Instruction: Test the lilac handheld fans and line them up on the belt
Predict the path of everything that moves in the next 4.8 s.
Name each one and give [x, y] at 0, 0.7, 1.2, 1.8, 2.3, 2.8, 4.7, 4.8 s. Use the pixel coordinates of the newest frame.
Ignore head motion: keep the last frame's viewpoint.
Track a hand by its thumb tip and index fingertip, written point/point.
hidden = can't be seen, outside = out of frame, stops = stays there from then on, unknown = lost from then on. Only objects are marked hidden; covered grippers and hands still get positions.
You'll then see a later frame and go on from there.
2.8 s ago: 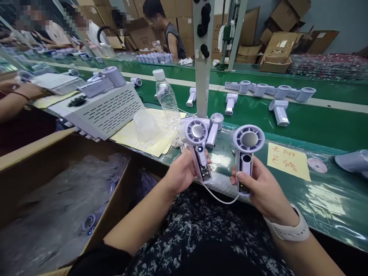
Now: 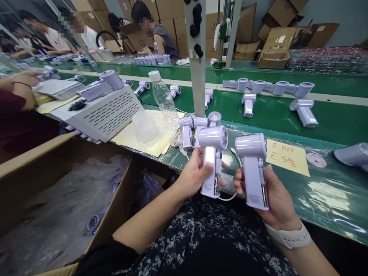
lilac handheld fan: [212, 157] [220, 165] [231, 166] [228, 167] [224, 197] [209, 152] hidden [177, 165]
lilac handheld fan: [254, 166] [259, 175] [263, 173] [259, 174] [270, 201] hidden hidden hidden
lilac handheld fan: [248, 104] [248, 104] [248, 104] [248, 104] [248, 104] [248, 104] [281, 99] [268, 104]
lilac handheld fan: [305, 112] [305, 112] [305, 112] [305, 112] [305, 112] [305, 112] [299, 101] [285, 104]
left hand: [215, 163]/[212, 156] [218, 160]/[227, 165] [227, 175]/[224, 158] [226, 175]/[220, 162] [227, 197]/[223, 179] [212, 152]/[189, 122] unknown
right hand: [263, 162]/[242, 168] [265, 162]/[250, 176] [269, 161]/[257, 155] [262, 163]/[250, 159] [258, 216]/[276, 170] unknown

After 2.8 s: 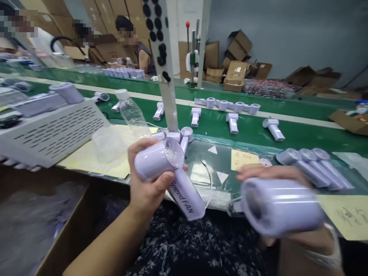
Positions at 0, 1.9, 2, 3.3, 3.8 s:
lilac handheld fan: [171, 175] hidden [147, 189] [160, 169] [189, 169]
lilac handheld fan: [232, 122] [239, 122] [230, 125] [191, 158] [191, 158]
lilac handheld fan: [274, 128] [251, 122] [242, 124] [211, 151] [211, 151]
lilac handheld fan: [195, 116] [195, 116] [195, 116] [227, 164] [221, 172]

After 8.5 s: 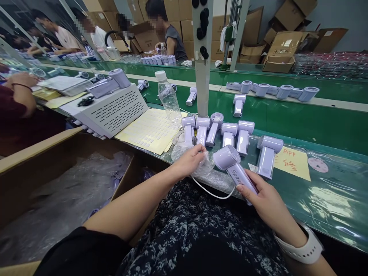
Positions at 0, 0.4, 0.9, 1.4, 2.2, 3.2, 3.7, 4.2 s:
lilac handheld fan: [235, 169] [236, 170] [218, 169] [231, 171] [120, 212] hidden hidden hidden
lilac handheld fan: [239, 103] [239, 103] [239, 103] [239, 103] [239, 103] [255, 104] [295, 133] [283, 135]
clear plastic bag: [193, 156] [192, 157] [191, 161] [215, 151] [121, 206] hidden hidden hidden
left hand: [203, 154]/[205, 157] [210, 179]/[210, 170] [200, 153]/[205, 151] [214, 182]/[233, 177] [95, 175]/[102, 165] [169, 194]/[171, 193] [176, 186]/[177, 177] [224, 164]/[238, 165]
right hand: [236, 182]/[234, 171] [236, 183]/[234, 172] [224, 183]/[221, 169] [228, 175]/[227, 183] [153, 190]/[154, 193] [256, 107]/[255, 110] [283, 136]/[285, 151] [266, 168]/[270, 157]

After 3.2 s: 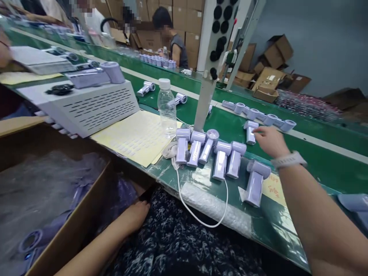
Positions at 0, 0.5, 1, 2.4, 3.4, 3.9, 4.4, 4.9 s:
lilac handheld fan: [256, 181] [256, 181] [257, 178] [184, 163] [183, 174] [202, 158] [220, 180] [218, 185]
lilac handheld fan: [251, 131] [284, 165] [280, 171] [205, 156] [207, 163] [269, 182] [262, 193] [263, 197]
white charging cable: [208, 225] [208, 225] [208, 225] [204, 250] [209, 253] [215, 239] stops
left hand: [147, 214]/[150, 212] [157, 205]/[160, 193] [226, 198]/[237, 196] [164, 150]/[194, 166] [162, 169]/[199, 170] [205, 170]/[209, 164] [229, 207]/[224, 187] [228, 209]/[224, 187]
right hand: [251, 134]/[250, 136] [272, 165]/[272, 179] [260, 199]/[262, 186] [201, 204]/[201, 223] [222, 197]/[218, 214] [249, 193]/[246, 181] [251, 206]/[243, 196] [250, 208]/[243, 198]

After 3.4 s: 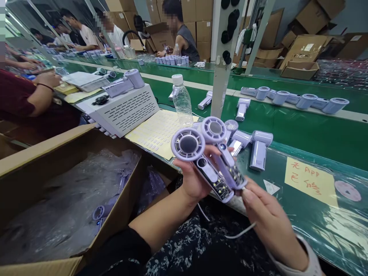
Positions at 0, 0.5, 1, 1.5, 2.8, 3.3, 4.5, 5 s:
lilac handheld fan: [200, 161] [220, 146] [241, 169] [239, 173] [237, 172] [240, 170] [238, 169] [244, 175]
lilac handheld fan: [223, 150] [295, 169] [285, 180] [286, 183] [280, 186] [284, 191] outside hidden
white charging cable: [231, 236] [235, 223] stops
left hand: [179, 155]/[216, 158] [222, 157]/[227, 152] [250, 194]/[245, 176] [249, 196]/[245, 176] [243, 189]/[243, 170] [247, 194]/[241, 175] [249, 189]/[242, 172] [255, 195]/[246, 177]
right hand: [242, 185]/[239, 201] [274, 182]/[272, 170] [278, 195]/[268, 185] [276, 197]/[267, 187] [277, 191]/[266, 187] [280, 194]/[271, 191] outside/[324, 210] unknown

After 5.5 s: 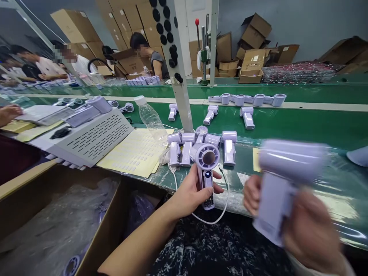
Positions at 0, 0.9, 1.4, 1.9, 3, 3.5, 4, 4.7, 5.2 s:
lilac handheld fan: [207, 172] [216, 180] [221, 181] [218, 181] [223, 202] [207, 200] [178, 197] [351, 160] outside
lilac handheld fan: hidden [256, 189] [262, 183] [276, 174] [272, 206] [302, 216] [338, 228] outside outside
left hand: [220, 189]/[212, 175] [214, 182]/[224, 178] [220, 186]/[219, 173] [218, 184]/[216, 172] [224, 210]/[222, 183] unknown

